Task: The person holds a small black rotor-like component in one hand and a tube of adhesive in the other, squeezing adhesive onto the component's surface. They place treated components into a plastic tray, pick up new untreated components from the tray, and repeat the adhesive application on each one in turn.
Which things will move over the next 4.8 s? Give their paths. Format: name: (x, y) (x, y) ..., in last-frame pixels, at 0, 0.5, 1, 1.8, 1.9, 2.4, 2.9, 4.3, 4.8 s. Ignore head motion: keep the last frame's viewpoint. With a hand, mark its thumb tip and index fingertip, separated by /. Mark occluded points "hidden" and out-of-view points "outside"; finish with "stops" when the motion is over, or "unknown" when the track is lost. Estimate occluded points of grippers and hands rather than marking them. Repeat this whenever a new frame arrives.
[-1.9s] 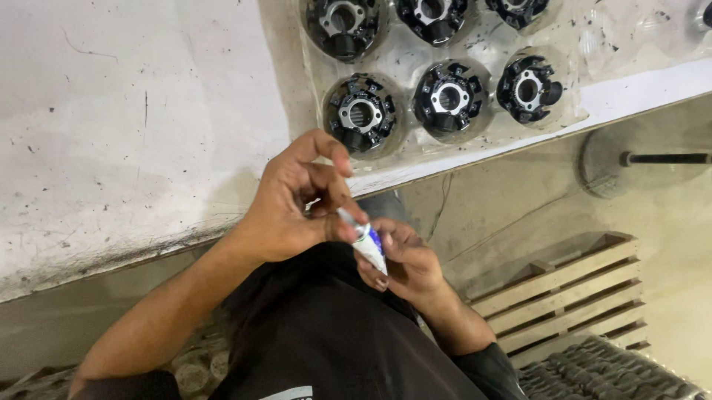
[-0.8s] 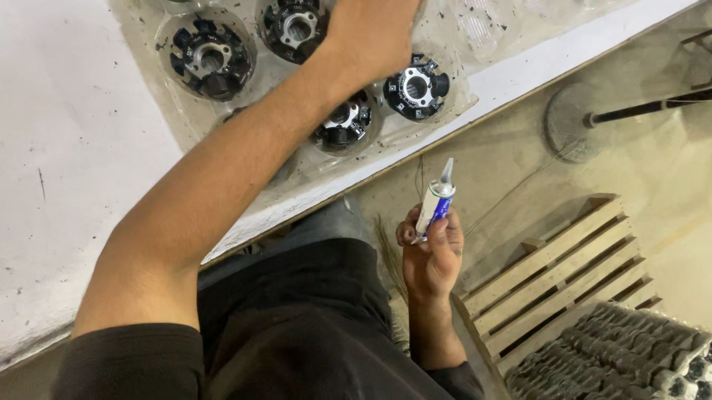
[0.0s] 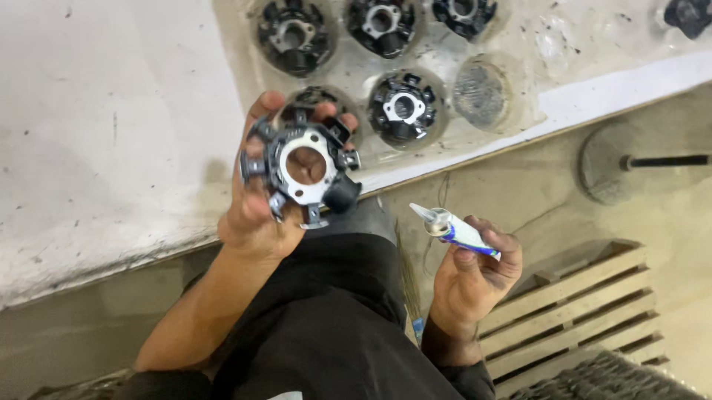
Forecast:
white and blue adhesive tube: (458, 232) (412, 243) (409, 246) (410, 247) (409, 246) (410, 247) (420, 247) (502, 258) (564, 252)
black stator with metal hub: (303, 167) (252, 206) (265, 206) (266, 199) (266, 200) (276, 196) (267, 203) (326, 140) (490, 100)
left hand: (256, 206)/(286, 95) (283, 211)/(307, 168) (307, 198)/(328, 169) (298, 190)/(325, 165) (298, 190)/(325, 165) (300, 189)/(323, 158) (248, 193)/(282, 167) (296, 115)/(345, 111) (522, 65)/(522, 59)
right hand: (467, 256)/(490, 238) (414, 255)/(451, 264) (419, 252)/(444, 269) (423, 249)/(444, 272) (424, 250)/(443, 272) (427, 249)/(447, 271) (429, 263)/(464, 276) (511, 278)/(543, 275) (576, 277)/(584, 260)

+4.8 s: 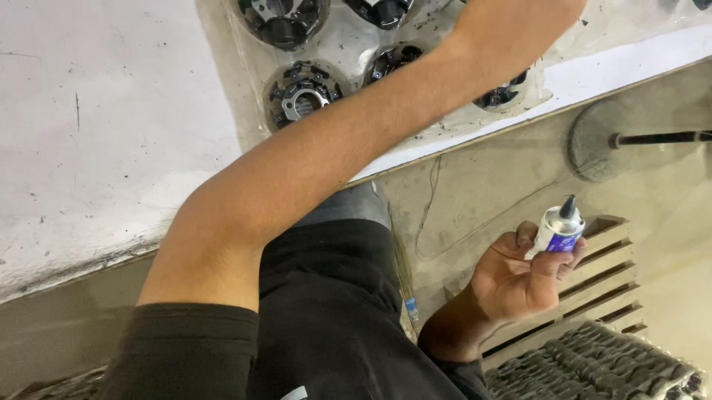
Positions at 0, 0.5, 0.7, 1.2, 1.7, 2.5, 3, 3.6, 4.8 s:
white and blue adhesive tube: (557, 232) (548, 217) (504, 211) (393, 193) (407, 224) (405, 226) (405, 227) (407, 227) (471, 235)
black stator with metal hub: hidden hidden (380, 174) (153, 158) (82, 249) (142, 227) (117, 215) (208, 196) hidden
right hand: (569, 257)/(576, 240) (543, 244)/(563, 231) (504, 239)/(525, 222) (408, 203)/(433, 208) (410, 234)/(446, 244) (425, 223)/(440, 253) (426, 230)/(447, 253) (416, 238)/(446, 259) (483, 253)/(512, 258)

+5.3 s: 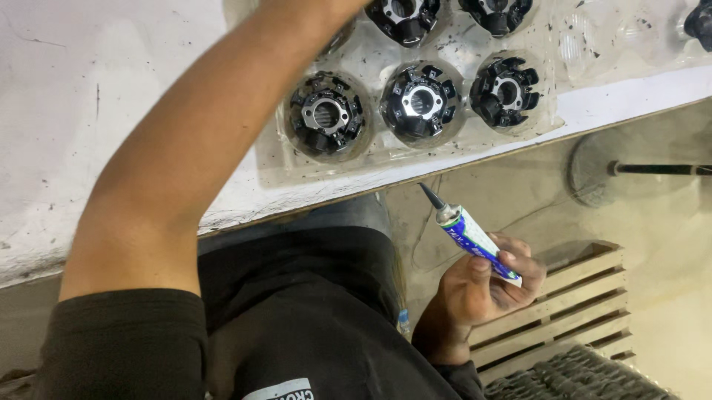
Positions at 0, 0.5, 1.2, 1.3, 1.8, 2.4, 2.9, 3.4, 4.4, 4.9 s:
white and blue adhesive tube: (472, 238) (459, 212) (399, 250) (400, 254) (398, 255) (403, 255) (412, 247) (402, 244) (426, 241) (403, 241)
black stator with metal hub: hidden hidden (300, 192) (309, 193) (315, 208) (324, 187) (307, 189) (311, 189) (303, 42) outside
right hand: (483, 257)/(507, 255) (466, 236)/(485, 223) (402, 258)/(439, 273) (402, 263)/(440, 280) (411, 255)/(431, 281) (414, 257)/(434, 278) (417, 254)/(455, 276) (411, 250)/(441, 271) (431, 252)/(465, 266) (411, 253)/(438, 261)

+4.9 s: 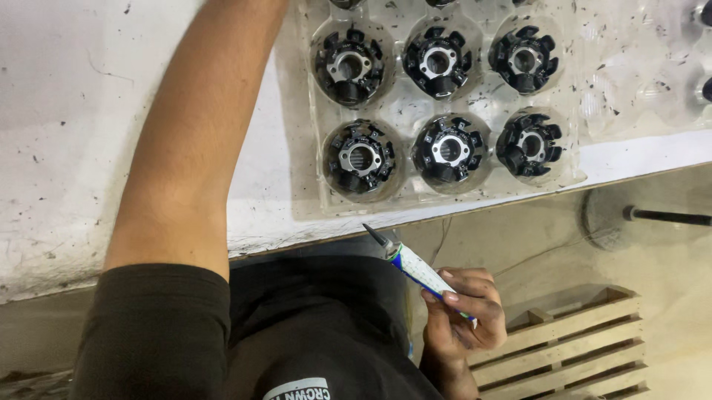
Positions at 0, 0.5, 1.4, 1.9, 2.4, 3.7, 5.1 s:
white and blue adhesive tube: (421, 273) (443, 264) (412, 284) (407, 281) (410, 282) (409, 280) (403, 266)
black stator with metal hub: hidden outside (297, 238) (303, 246) (308, 230) (313, 222) hidden
right hand: (427, 286)/(454, 296) (445, 283)/(475, 282) (413, 291)/(448, 309) (424, 283)/(439, 309) (430, 291)/(442, 308) (427, 292)/(446, 305) (412, 279)/(434, 286)

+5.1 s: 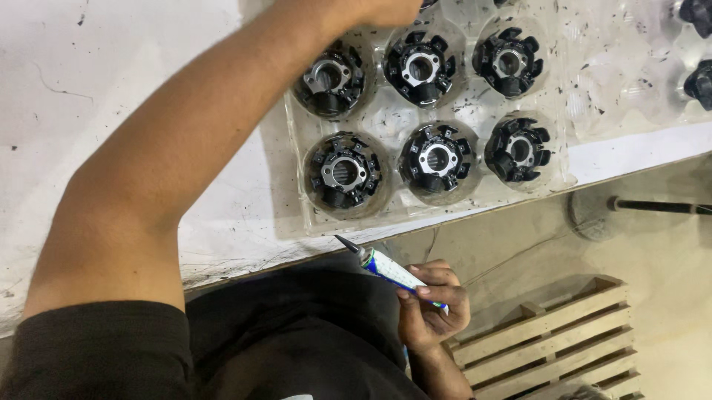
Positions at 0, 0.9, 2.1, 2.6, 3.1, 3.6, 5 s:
white and blue adhesive tube: (394, 273) (422, 282) (403, 302) (409, 305) (418, 304) (412, 298) (423, 298)
black stator with metal hub: hidden (256, 208) (305, 257) (306, 253) (308, 247) (311, 247) hidden
right hand: (403, 285)/(425, 291) (425, 298)/(457, 302) (418, 312)/(433, 333) (418, 318)/(437, 334) (419, 315)/(456, 336) (416, 301)/(446, 329) (431, 311)/(462, 323)

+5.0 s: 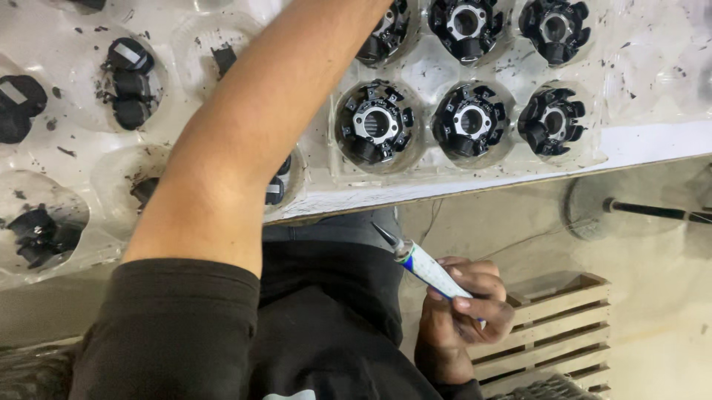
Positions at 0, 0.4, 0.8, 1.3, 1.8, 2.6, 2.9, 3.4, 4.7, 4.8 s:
white and blue adhesive tube: (432, 273) (442, 243) (417, 232) (407, 235) (422, 230) (409, 248) (414, 250) (415, 230) (383, 261) (379, 261)
clear plastic tray of small black coils: (122, 122) (122, 122) (72, 88) (99, 78) (27, 90) (159, 103) (169, 95) (91, 131) stops
small black coil: (274, 192) (274, 192) (274, 192) (274, 192) (274, 192) (274, 192) (274, 192) (274, 192) (239, 236) (237, 237)
right hand: (439, 286)/(469, 300) (446, 256)/(477, 262) (424, 249)/(458, 251) (412, 247)/(452, 252) (426, 240)/(467, 248) (414, 269)/(451, 269) (420, 269)/(460, 269) (422, 250)/(454, 243) (388, 269)/(427, 280) (381, 270)/(424, 283)

